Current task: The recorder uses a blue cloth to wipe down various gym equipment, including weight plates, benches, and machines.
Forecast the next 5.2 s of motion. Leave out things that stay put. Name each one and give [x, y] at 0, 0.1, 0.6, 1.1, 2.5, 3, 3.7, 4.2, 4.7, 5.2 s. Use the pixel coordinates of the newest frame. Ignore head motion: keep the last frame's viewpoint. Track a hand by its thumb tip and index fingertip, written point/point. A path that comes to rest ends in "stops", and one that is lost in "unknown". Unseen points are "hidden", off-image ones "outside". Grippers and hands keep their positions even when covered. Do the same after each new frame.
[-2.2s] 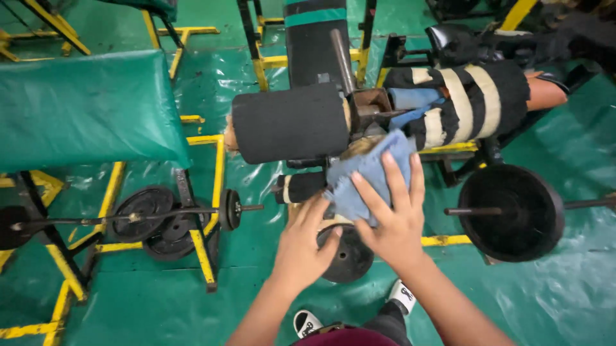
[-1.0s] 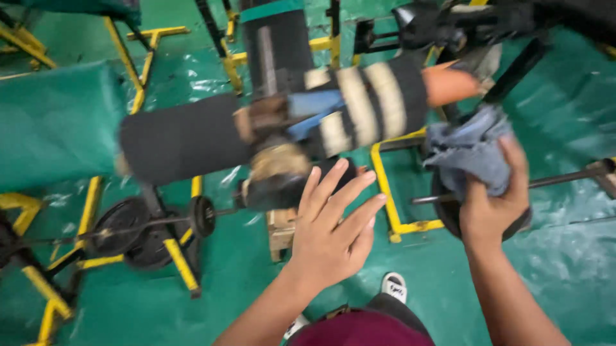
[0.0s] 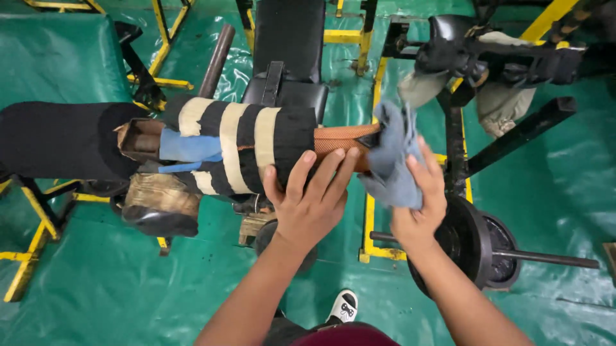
blue cloth: [396, 156] [385, 188] [380, 179] [420, 266] [486, 334] [466, 279] [437, 311] [486, 255] [452, 302] [456, 304]
large black weight plate: [449, 247] [449, 247] [449, 247] [449, 247] [456, 239] [436, 236] [423, 248] [431, 251] [423, 246] [423, 251]
left hand: [335, 174]/[352, 151] [334, 174]/[352, 155] [331, 184]/[354, 158] [391, 292]/[400, 251] [505, 296]/[503, 278] [474, 265]/[497, 256] [480, 258]/[486, 253] [476, 220]/[488, 212] [486, 236]/[493, 226] [479, 221]/[487, 222]
right hand: [405, 185]/[415, 155] [405, 203]/[406, 173] [379, 209]/[374, 194] [439, 265]/[421, 255] [505, 345]/[495, 330] [457, 269]/[479, 278] [447, 313]/[442, 312] [454, 253]/[486, 247] [457, 300]/[455, 306] [455, 305]/[453, 307]

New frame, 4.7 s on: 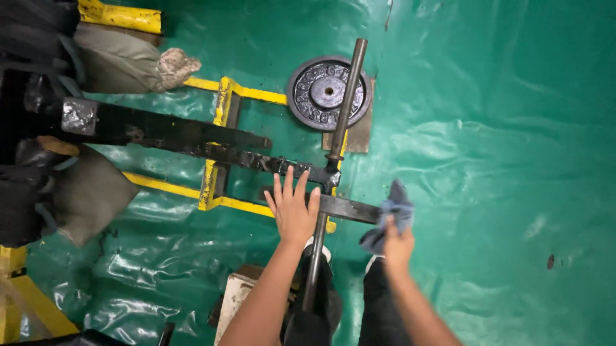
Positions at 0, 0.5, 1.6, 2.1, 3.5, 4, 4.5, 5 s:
blue cloth: [390, 219] [392, 215] [353, 204] [388, 216] [376, 208] [388, 215] [370, 204] [450, 239]
left hand: [317, 191]/[305, 173] [298, 190]/[299, 173] [327, 197]/[317, 176] [284, 188]/[278, 172] [309, 185]/[309, 165] [298, 194]/[293, 172] [349, 209]/[348, 191] [377, 209]/[363, 183]
right hand: [389, 218]/[394, 212] [395, 221]/[395, 216] [346, 237]/[358, 207] [383, 224]/[393, 218] [369, 226]/[383, 207] [386, 229]/[389, 221] [371, 234]/[378, 205] [476, 254]/[456, 243]

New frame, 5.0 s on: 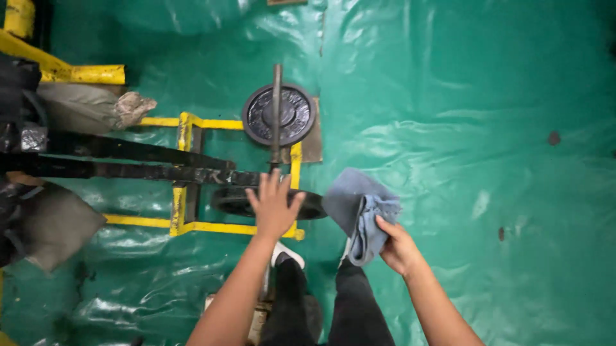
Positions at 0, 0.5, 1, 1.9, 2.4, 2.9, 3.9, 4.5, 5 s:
blue cloth: [362, 211] [459, 232] [410, 225] [429, 231] [483, 216] [451, 250] outside outside outside
left hand: [297, 195]/[284, 176] [430, 240]/[425, 203] [342, 230]/[324, 202] [433, 229]/[431, 219] [435, 209]/[423, 192] [468, 267]/[424, 232] outside outside outside
right hand: [380, 218]/[369, 214] [516, 212]/[464, 199] [447, 238]/[440, 215] [451, 235]/[446, 213] [533, 191]/[514, 177] [454, 232]/[437, 216] outside outside outside

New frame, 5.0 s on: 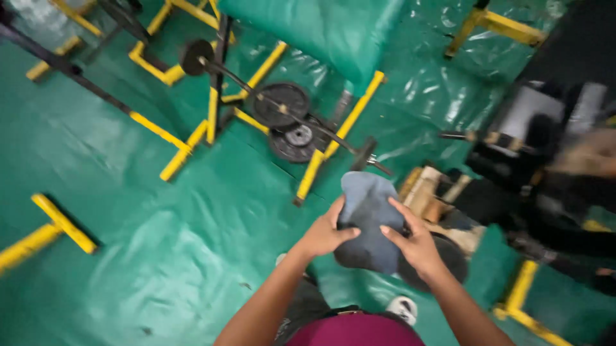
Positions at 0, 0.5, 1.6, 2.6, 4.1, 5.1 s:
blue cloth: [369, 222] [319, 169] outside outside outside outside
left hand: [356, 231]/[341, 194] [302, 179]/[299, 152] outside outside outside outside
right hand: [382, 230]/[388, 201] [330, 176]/[340, 149] outside outside outside outside

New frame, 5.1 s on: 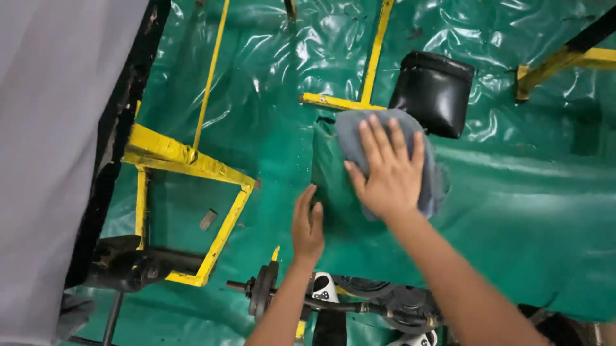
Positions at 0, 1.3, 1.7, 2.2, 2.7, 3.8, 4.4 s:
blue cloth: [388, 161] outside [610, 280] [565, 321] outside [541, 236] [343, 230]
left hand: [318, 206]/[314, 190] outside outside outside outside [457, 291]/[470, 268] [309, 261]/[285, 237]
right hand: [347, 165]/[360, 128] outside outside [569, 332]/[545, 319] outside [493, 252]/[522, 231] [333, 259]/[311, 237]

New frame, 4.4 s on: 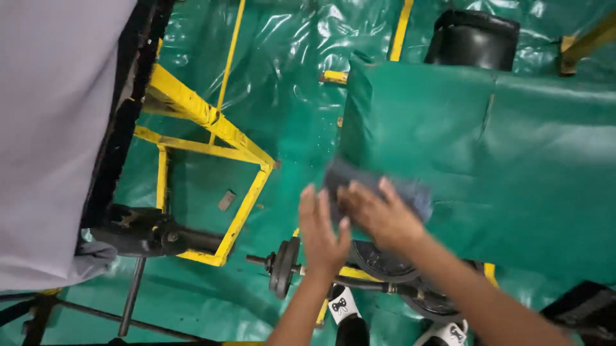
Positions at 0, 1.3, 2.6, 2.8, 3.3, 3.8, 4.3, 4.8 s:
blue cloth: [377, 192] [448, 86] [603, 224] [469, 210] [377, 195] [607, 126] outside outside
left hand: [341, 219]/[315, 194] [456, 98]/[450, 60] [613, 258]/outside [474, 238]/[461, 208] [371, 223]/[344, 195] outside/[613, 104] outside outside
right hand: [366, 224]/[342, 199] [436, 115]/[434, 81] [569, 250]/[590, 220] [457, 244]/[449, 213] [372, 231]/[349, 206] [587, 169]/[601, 122] outside [614, 308]/outside

